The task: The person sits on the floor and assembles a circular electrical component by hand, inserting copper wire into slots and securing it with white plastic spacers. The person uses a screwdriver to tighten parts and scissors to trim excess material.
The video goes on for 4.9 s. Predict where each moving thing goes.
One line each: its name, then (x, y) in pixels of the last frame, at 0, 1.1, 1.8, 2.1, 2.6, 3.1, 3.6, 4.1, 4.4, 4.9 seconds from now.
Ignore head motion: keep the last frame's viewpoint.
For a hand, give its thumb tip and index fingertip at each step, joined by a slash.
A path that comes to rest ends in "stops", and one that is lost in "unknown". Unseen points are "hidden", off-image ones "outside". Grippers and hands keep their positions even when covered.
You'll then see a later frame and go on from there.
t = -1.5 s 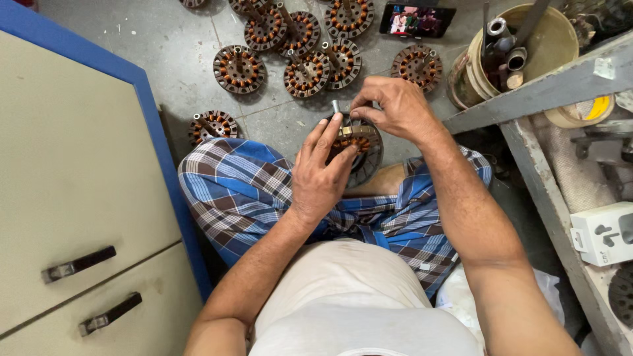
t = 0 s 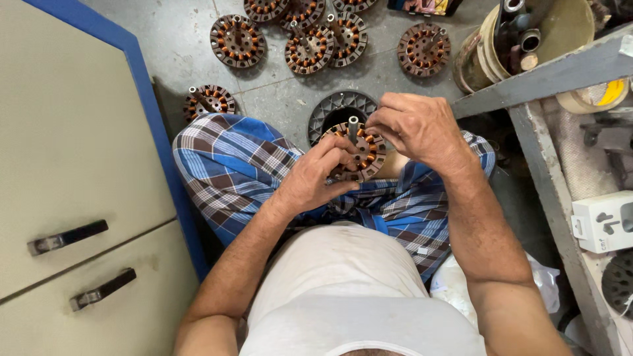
round copper-wound stator with metal shaft: (354, 151) (358, 134) (361, 122) (357, 143) stops
left hand: (355, 190)/(350, 166) (353, 147)/(354, 127) (356, 122)/(355, 109) (361, 165)/(356, 145) (355, 178)/(358, 163) (355, 177)/(359, 161) (356, 176)/(360, 157) (359, 176)/(360, 156) (358, 177)/(360, 159) (358, 181)/(368, 145)
right hand: (370, 133)/(376, 123) (400, 119)/(409, 112) (362, 195)/(368, 187) (398, 158)/(399, 157) (368, 142)/(368, 136) (389, 168)/(388, 162) (389, 168)/(393, 163) (386, 185)/(390, 179) (419, 153)/(422, 149) (409, 155)/(411, 149)

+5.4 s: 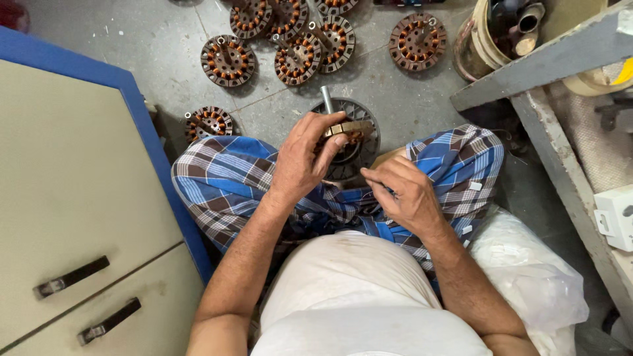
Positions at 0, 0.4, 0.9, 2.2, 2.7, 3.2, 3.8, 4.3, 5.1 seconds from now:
left hand: (344, 138)/(340, 115) (359, 184)/(374, 166) (376, 188)/(385, 172) (373, 105)/(369, 102) (352, 105)/(349, 98) (336, 104)/(335, 96) (325, 108)/(322, 105) (309, 85)/(303, 75) (353, 157)/(343, 149)
right hand: (370, 183)/(364, 171) (376, 195)/(372, 187) (392, 202)/(386, 192) (361, 158)/(364, 145) (358, 162)/(362, 143) (358, 169)/(359, 151) (361, 175)/(359, 166) (366, 176)/(363, 166) (371, 175)/(369, 165)

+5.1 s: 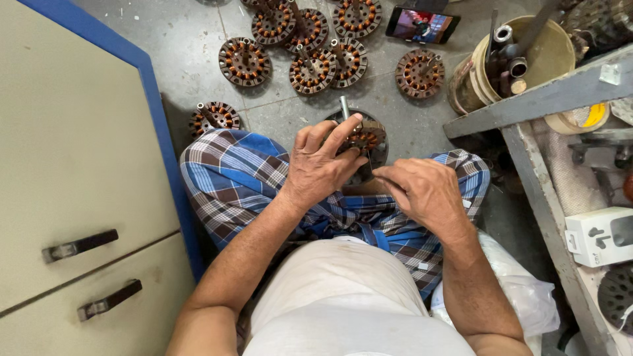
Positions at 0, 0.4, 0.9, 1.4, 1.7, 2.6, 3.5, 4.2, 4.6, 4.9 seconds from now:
thin copper wire: (370, 165) (371, 170) hidden hidden hidden hidden (361, 157) (364, 142) (370, 142) hidden
left hand: (362, 163)/(353, 154) (365, 165)/(366, 150) (359, 154)/(350, 150) (356, 146)/(346, 148) (357, 146)/(346, 146) (323, 140)/(326, 123) (357, 187)/(369, 173) (345, 154)/(347, 142) (359, 158)/(360, 141) (373, 163)/(369, 137)
right hand: (379, 181)/(378, 171) (383, 190)/(377, 179) (390, 148)/(393, 138) (364, 100)/(371, 93) (357, 99)/(362, 92) (389, 103)/(394, 83) (372, 163)/(371, 147) (376, 143)/(380, 137) (378, 141)/(382, 134) (378, 149)/(383, 141)

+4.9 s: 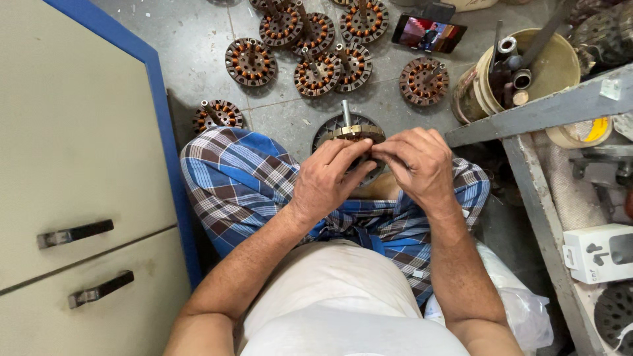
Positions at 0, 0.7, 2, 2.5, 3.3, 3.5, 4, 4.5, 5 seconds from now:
round copper-wound stator with metal shaft: (352, 140) (352, 142) (353, 171) (351, 171) (354, 172) stops
left hand: (369, 167)/(366, 141) (349, 196)/(355, 184) (349, 185)/(344, 174) (362, 172)/(354, 170) (366, 176)/(360, 172) (361, 183)/(361, 178) (367, 188)/(371, 182) (376, 177)/(371, 165) (361, 171)/(360, 164)
right hand: (376, 153)/(380, 146) (389, 166)/(392, 151) (373, 168)/(374, 158) (370, 171)/(374, 162) (373, 175)/(378, 165) (374, 175)/(381, 165) (376, 153)/(381, 145) (390, 192)/(392, 184) (375, 198)/(376, 190)

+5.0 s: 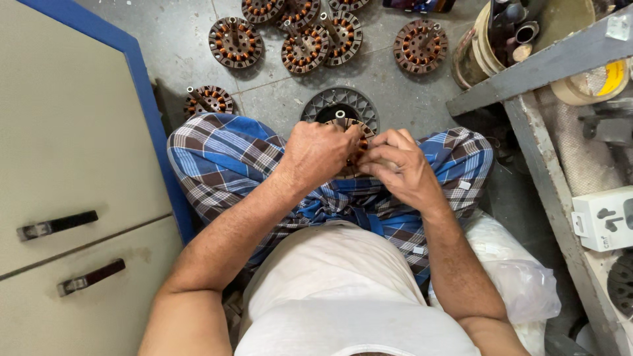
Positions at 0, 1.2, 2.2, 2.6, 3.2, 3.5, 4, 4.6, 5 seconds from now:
left hand: (347, 143)/(346, 136) (345, 148)/(346, 140) (339, 142)/(336, 138) (338, 142)/(335, 137) (338, 142)/(335, 139) (337, 142)/(333, 139) (336, 150)/(336, 146) (365, 142)/(367, 133) (364, 133)/(359, 123)
right hand: (362, 171)/(363, 162) (383, 149)/(378, 139) (547, 95)/(549, 92) (530, 103)/(538, 96) (371, 157)/(363, 143) (373, 157)/(370, 152) (393, 137)/(394, 132) (390, 97)/(398, 90) (348, 171)/(353, 156)

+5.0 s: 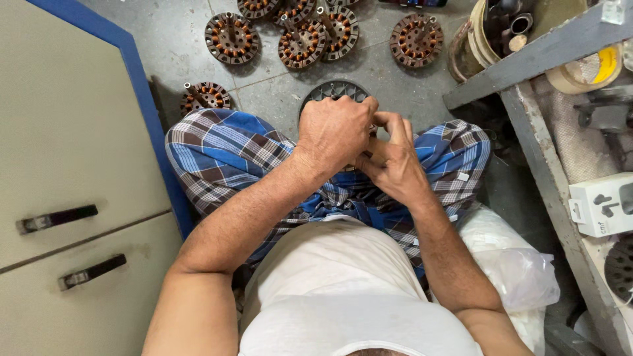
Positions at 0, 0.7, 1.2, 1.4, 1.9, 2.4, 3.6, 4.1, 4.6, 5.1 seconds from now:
round copper-wound stator with metal shaft: (348, 141) (351, 143) (345, 135) (344, 132) (345, 119) (346, 107) stops
thin copper wire: hidden hidden hidden hidden hidden (351, 135) (394, 153) (389, 159) (384, 165) (380, 170)
left hand: (368, 125)/(363, 116) (369, 98)/(367, 96) (342, 114)/(326, 97) (349, 123)/(337, 104) (346, 77)/(335, 91) (343, 74)/(327, 85) (381, 165)/(381, 156) (390, 189)/(380, 177) (395, 212)/(392, 205) (365, 171)/(368, 167)
right hand: (351, 164)/(356, 149) outside (458, 58)/(514, 14) (446, 101)/(453, 93) (359, 147)/(367, 131) (358, 134)/(361, 128) (523, 119)/(526, 119) (464, 132)/(466, 132) (493, 105)/(496, 104) (392, 179)/(388, 166)

